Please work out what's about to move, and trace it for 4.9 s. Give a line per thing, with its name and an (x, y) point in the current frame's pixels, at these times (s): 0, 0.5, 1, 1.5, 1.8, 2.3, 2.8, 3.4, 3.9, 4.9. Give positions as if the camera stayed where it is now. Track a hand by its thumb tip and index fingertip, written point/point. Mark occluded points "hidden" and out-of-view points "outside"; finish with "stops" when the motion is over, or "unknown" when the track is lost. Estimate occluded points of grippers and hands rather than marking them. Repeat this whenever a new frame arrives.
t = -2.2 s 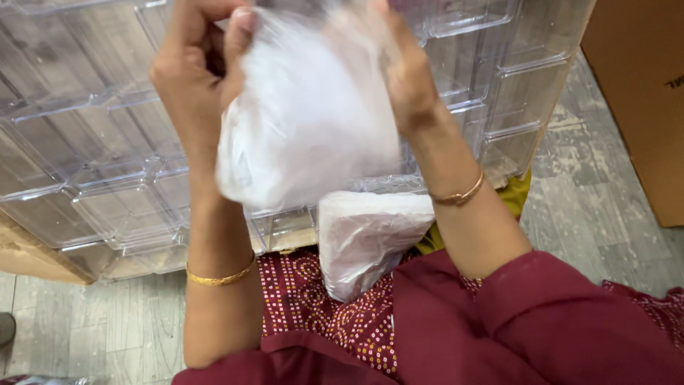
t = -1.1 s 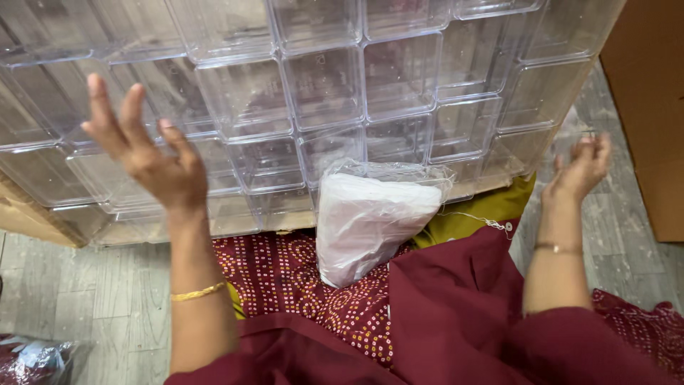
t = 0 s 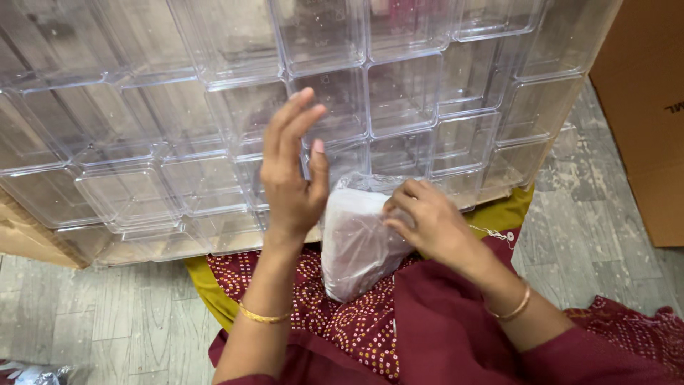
thin plastic bag: hidden (381, 194) (383, 193) (385, 185) (384, 150) (333, 63) (352, 127) (408, 265) (563, 213) (559, 151)
thin plastic bag: hidden hidden hidden hidden hidden hidden hidden hidden (371, 221) (378, 196)
left hand: (314, 143)/(317, 111) (384, 160)/(381, 137) (382, 156)/(381, 143) (366, 151)/(370, 155) (331, 125)/(315, 136) outside (290, 67)/(296, 72) (390, 82)/(383, 67) (390, 223)/(386, 186) (381, 159)/(367, 149)
right hand: (391, 215)/(394, 203) (406, 149)/(400, 136) (404, 131)/(398, 119) (412, 127)/(403, 127) (476, 103)/(449, 120) (384, 7)/outside (390, 69)/(389, 64) (465, 218)/(385, 188) (608, 221)/(592, 231) (406, 153)/(404, 144)

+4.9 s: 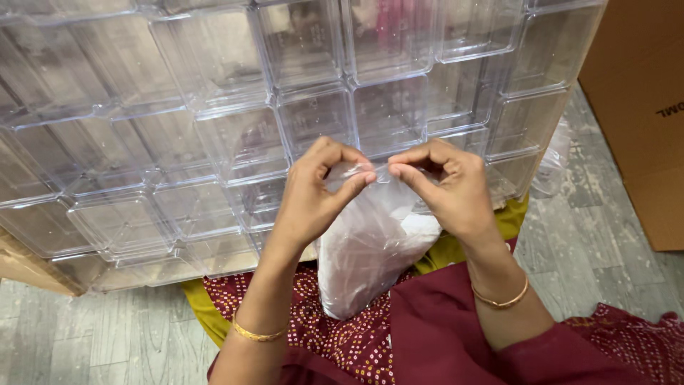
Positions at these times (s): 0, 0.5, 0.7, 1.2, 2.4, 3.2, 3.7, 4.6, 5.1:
thin plastic bag: (372, 214) (377, 206) (372, 207) (326, 163) (391, 162) (611, 165) (570, 127) (577, 125) (577, 125)
clear plastic container: hidden hidden hidden hidden hidden (385, 119) (377, 123) (343, 181) (318, 196)
left hand: (372, 177)/(358, 167) (343, 186)/(339, 195) (320, 184)/(312, 192) (273, 132)/(282, 101) (348, 101)/(343, 97) (365, 110)/(336, 83) (372, 128)/(337, 96) (340, 186)/(307, 140) (280, 185)/(315, 150)
right hand: (397, 170)/(396, 161) (410, 151)/(403, 169) (429, 160)/(424, 182) (369, 122)/(352, 89) (440, 107)/(440, 100) (624, 171)/(623, 167) (589, 115)/(596, 106) (391, 189)/(403, 133) (432, 160)/(446, 144)

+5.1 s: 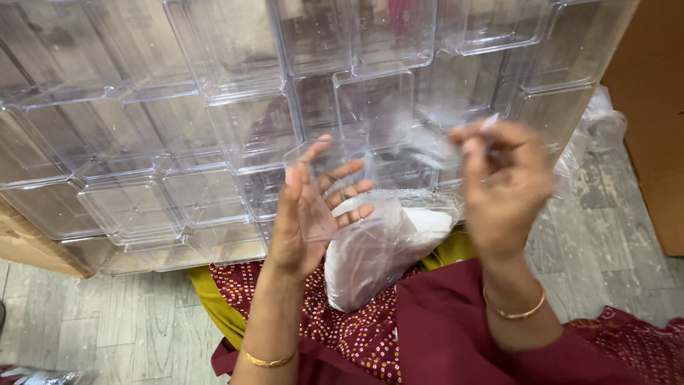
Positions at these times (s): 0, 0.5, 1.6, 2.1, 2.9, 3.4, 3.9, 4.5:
clear plastic container: (329, 187) (357, 214) (357, 219) hidden hidden hidden hidden hidden
clear plastic lid: (438, 144) (399, 218) (380, 218) hidden hidden hidden hidden hidden
clear plastic container: hidden hidden hidden (241, 43) (256, 51) (138, 154) (137, 187) (19, 258)
clear square plastic lid: hidden hidden hidden hidden outside (319, 12) (316, 49) (316, 49)
left hand: (291, 175)/(327, 140) (336, 186)/(364, 171) (342, 190)/(363, 169) (231, 42)/outside (260, 85)/(216, 51) (112, 157)/(57, 129) (81, 180)/(57, 154) outside
right hand: (447, 154)/(463, 138) (392, 270)/(408, 159) (383, 271)/(378, 157) unknown

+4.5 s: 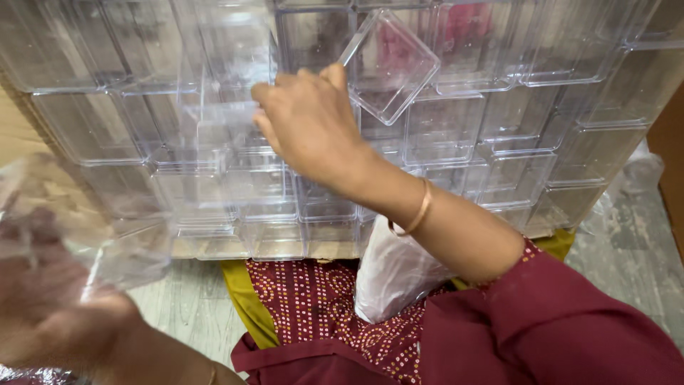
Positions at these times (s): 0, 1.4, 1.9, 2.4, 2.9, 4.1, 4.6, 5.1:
clear plastic container: (85, 230) (234, 92) (282, 45) (292, 58) stops
clear plastic container: hidden hidden hidden (374, 143) (380, 140) (366, 227) (378, 221) (384, 224)
clear plastic lid: (389, 193) (389, 193) (401, 191) (506, 194) (472, 189) (409, 221) (423, 225) (406, 227)
left hand: (12, 279)/(4, 235) (225, 93)/(193, 55) (269, 67)/(253, 41) (375, 173)/(380, 168) (390, 168)/(400, 155) (366, 220)/(360, 198) (361, 201)/(374, 176) (377, 206)/(386, 179)
right hand: (258, 121)/(266, 111) (322, 247)/(304, 233) (412, 217)/(420, 199) (552, 186)/(548, 169) (513, 168)/(501, 151) (402, 278)/(423, 203) (410, 280)/(442, 165) (406, 286)/(422, 175)

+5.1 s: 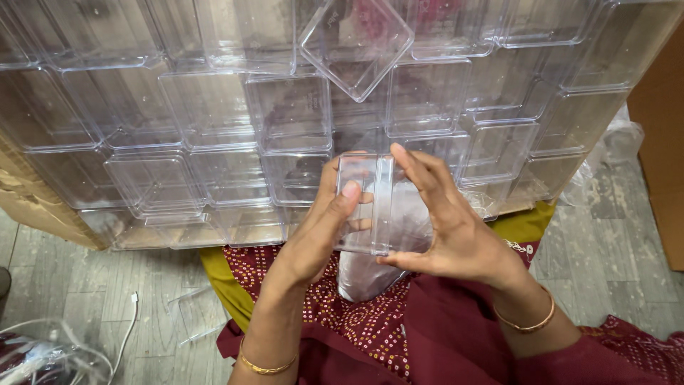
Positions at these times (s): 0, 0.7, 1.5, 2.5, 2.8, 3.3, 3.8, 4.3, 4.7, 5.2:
clear plastic container: (361, 203) (343, 151) (361, 157) hidden hidden hidden hidden hidden hidden hidden
clear plastic lid: (383, 205) (349, 130) (362, 141) hidden hidden hidden hidden hidden hidden hidden
thin plastic bag: hidden hidden (429, 223) (427, 207) (430, 211) (427, 179) (434, 160) (529, 82) (524, 119) (470, 152)
left hand: (352, 185)/(363, 156) (349, 186)/(296, 124) (354, 192)/(335, 142) (373, 164)/(357, 140) (433, 173)/(436, 153) (409, 131)/(401, 143) (367, 92)/(380, 124) outside (492, 30)/(507, 23) (451, 61)/(458, 46)
right hand: (386, 265)/(397, 151) (386, 213)/(409, 129) (454, 239)/(442, 229) (472, 188)/(467, 178) (462, 168)/(466, 154) (457, 137)/(446, 122) (533, 136)/(516, 179) outside (615, 75)/(607, 63) (526, 106)/(493, 98)

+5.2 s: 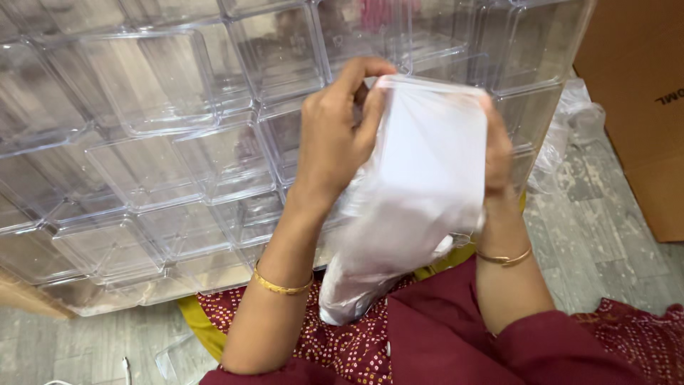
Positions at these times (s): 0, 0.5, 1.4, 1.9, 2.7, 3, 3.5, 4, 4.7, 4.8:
thin plastic bag: (422, 166) (629, 135) hidden hidden hidden hidden hidden hidden hidden hidden
thin plastic bag: (373, 180) (372, 172) (413, 206) (386, 227) (402, 268) (398, 276) (404, 254) (372, 268) (367, 270) (366, 270)
left hand: (381, 85)/(383, 70) (324, 87)/(309, 58) (378, 117)/(409, 106) (351, 149)/(368, 138) (362, 214)/(372, 205) (364, 214)/(376, 205) (377, 204)/(385, 206) (334, 197)/(359, 190) (359, 204)/(348, 207) (357, 200)/(354, 196)
right hand: (470, 111)/(439, 107) (678, 132)/(654, 118) (429, 178)/(425, 91) (403, 52)/(417, 26) (236, 382)/(227, 369) (457, 99)/(444, 42) (265, 263)/(255, 241) (360, 244)/(363, 192) (388, 209)/(376, 196) (386, 206)/(376, 192)

